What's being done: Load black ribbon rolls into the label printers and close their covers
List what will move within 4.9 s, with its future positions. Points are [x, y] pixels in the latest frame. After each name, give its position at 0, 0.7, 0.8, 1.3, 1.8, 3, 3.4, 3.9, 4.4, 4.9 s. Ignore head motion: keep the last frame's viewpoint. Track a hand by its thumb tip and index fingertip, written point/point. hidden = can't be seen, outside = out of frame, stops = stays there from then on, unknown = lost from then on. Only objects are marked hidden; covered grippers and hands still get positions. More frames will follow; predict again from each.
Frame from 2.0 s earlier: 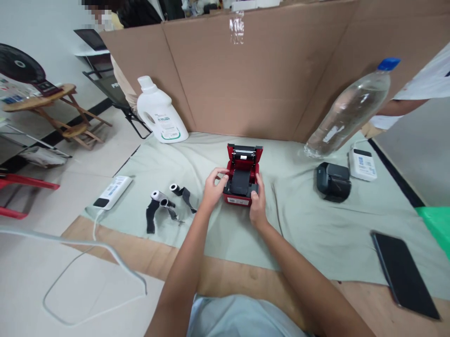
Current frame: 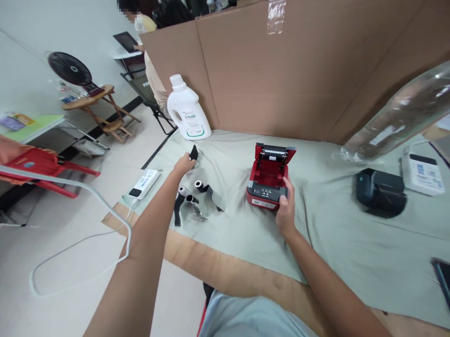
black ribbon roll with white core: [181, 194] [180, 196] [180, 196] [232, 195] [272, 209] [266, 179] [266, 179] [265, 184] hidden hidden
left hand: [195, 162]/[191, 156] [184, 187]/[182, 187] [185, 188]/[182, 187] [234, 204]/[230, 199] [281, 221]/[276, 200] [264, 210]/[267, 197] [262, 210]/[269, 201] [259, 203]/[265, 199] [261, 207]/[267, 203] [252, 179]/[249, 172]
right hand: [282, 195]/[283, 178] [282, 195]/[284, 178] [282, 195]/[284, 178] [276, 201]/[271, 192] [278, 206]/[272, 178] [271, 174]/[263, 168] [270, 175]/[264, 170] [284, 162]/[281, 161] [281, 181]/[281, 163] [283, 183]/[290, 164]

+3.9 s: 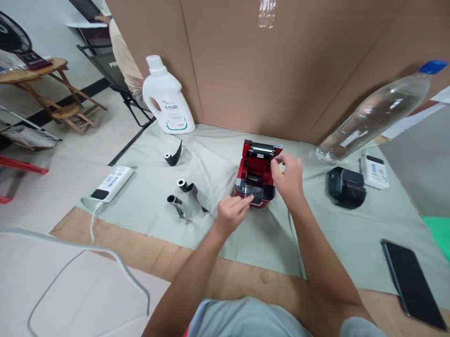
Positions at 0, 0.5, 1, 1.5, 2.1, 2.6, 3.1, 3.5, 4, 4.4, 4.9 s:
red and black label printer: [257, 175] [255, 179] [256, 178] [256, 179] [257, 179] [256, 181] [257, 181] [256, 181] [257, 179] [203, 138] [176, 142]
black ribbon roll with short tail: [171, 158] [171, 158] [171, 158] [171, 158] [171, 158] [174, 153] [146, 187] [142, 194] stops
left hand: [247, 200]/[253, 196] [250, 204]/[255, 200] [240, 175]/[236, 168] [241, 176]/[236, 170] [242, 175]/[239, 173] [176, 158]/[170, 150] [150, 188]/[142, 179] [150, 193]/[139, 187] [227, 174]/[226, 168] [188, 134]/[194, 135] [163, 136]/[168, 139]
right hand: [272, 159]/[269, 158] [268, 177]/[268, 160] [270, 179]/[276, 161] [270, 178]/[274, 161] [272, 178]/[273, 163] [278, 177]/[273, 167] [277, 177]/[272, 166] [275, 189]/[276, 175] [254, 202]/[266, 179] [200, 158]/[211, 134] [176, 156]/[189, 140]

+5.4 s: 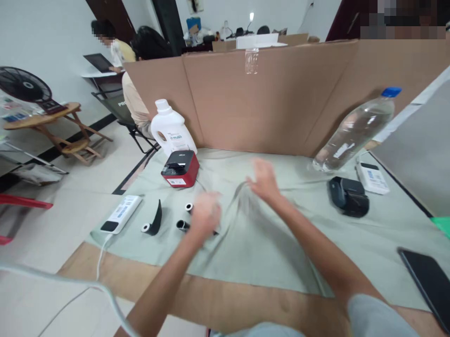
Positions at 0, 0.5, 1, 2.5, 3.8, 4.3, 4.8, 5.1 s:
small black label printer: [348, 197] [343, 195] [263, 189] [260, 200] stops
left hand: [215, 208]/[218, 197] [264, 285]/[271, 251] [277, 302]/[278, 301] [245, 195]/[247, 208] [248, 197]/[250, 190] [252, 200]/[248, 190] stops
right hand: [249, 178]/[251, 162] [330, 194]/[355, 179] [255, 195]/[267, 171] [275, 195]/[271, 186] stops

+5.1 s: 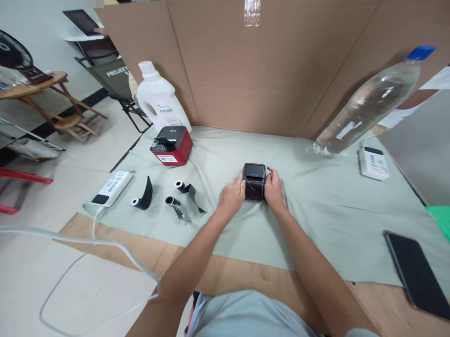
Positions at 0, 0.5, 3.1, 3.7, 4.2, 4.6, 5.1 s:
small black label printer: [254, 182] [253, 181] [256, 164] [255, 174] stops
black ribbon roll with dark core: [173, 202] [173, 202] [209, 171] [255, 173] [254, 178] hidden hidden
left hand: [243, 182]/[241, 172] [244, 182]/[241, 170] [246, 180]/[244, 172] [245, 181]/[244, 170] [246, 184]/[248, 170] [248, 189]/[254, 184] [248, 191]/[254, 190]
right hand: [269, 175]/[266, 167] [265, 172]/[262, 167] [210, 172]/[212, 164] [260, 166]/[256, 164] [259, 159]/[262, 151] [257, 170]/[255, 168] [254, 174]/[260, 168]

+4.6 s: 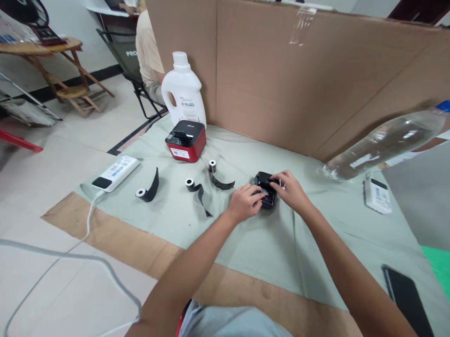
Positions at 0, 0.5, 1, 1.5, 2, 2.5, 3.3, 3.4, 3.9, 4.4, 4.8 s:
red and black label printer: [186, 140] [186, 140] [186, 140] [186, 140] [186, 140] [186, 140] [186, 140] [186, 140] [186, 140] [187, 141] [222, 144]
small black label printer: [265, 190] [264, 189] [270, 190] [348, 211] [354, 213] stops
black ribbon roll with curled tail: [212, 168] [212, 168] [212, 168] [212, 168] [212, 164] [167, 189] [154, 197] [156, 196] [170, 190] stops
left hand: [259, 200]/[265, 196] [258, 203]/[263, 202] [279, 237]/[284, 227] [285, 259]/[293, 238] [219, 163]/[210, 159] [175, 191]/[173, 190] [165, 194]/[166, 181] [167, 193]/[166, 181] [157, 157]/[153, 154] [172, 136]/[175, 138] [205, 142]/[209, 141]
right hand: [271, 183]/[269, 180] [263, 185]/[270, 180] [261, 187]/[274, 177] [339, 203]/[362, 199] [276, 193]/[283, 183] [275, 193]/[280, 185] [274, 193]/[280, 184] [274, 193]/[280, 184] [271, 194]/[275, 184] [184, 156]/[199, 136] [223, 164]/[239, 144]

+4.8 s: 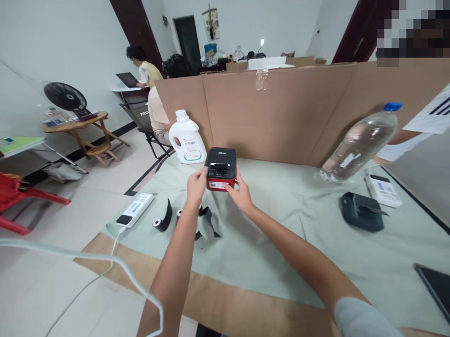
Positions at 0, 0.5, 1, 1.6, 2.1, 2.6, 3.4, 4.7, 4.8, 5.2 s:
red and black label printer: [221, 168] [264, 193] [263, 193] [264, 189] [263, 191] [262, 195] [262, 184] stops
black ribbon roll with white core: hidden hidden hidden [264, 190] [259, 189] [243, 169] [201, 179] [210, 181] stops
black ribbon roll with white core: [204, 211] [204, 211] [204, 211] [204, 211] [204, 211] [204, 211] [204, 211] [210, 189] [218, 185] [256, 180]
left hand: [206, 170]/[210, 168] [251, 195]/[251, 188] [249, 193]/[248, 184] [247, 189]/[248, 184] [243, 188]/[246, 185] [239, 187]/[242, 185] [236, 186]/[243, 185] unknown
right hand: [225, 185]/[236, 166] [268, 209]/[277, 191] [267, 210]/[277, 191] [279, 205]/[280, 190] [261, 191]/[259, 191] [241, 174]/[239, 165] [198, 181]/[201, 168] [210, 180]/[216, 186] [219, 177]/[224, 184] [263, 169]/[259, 178]

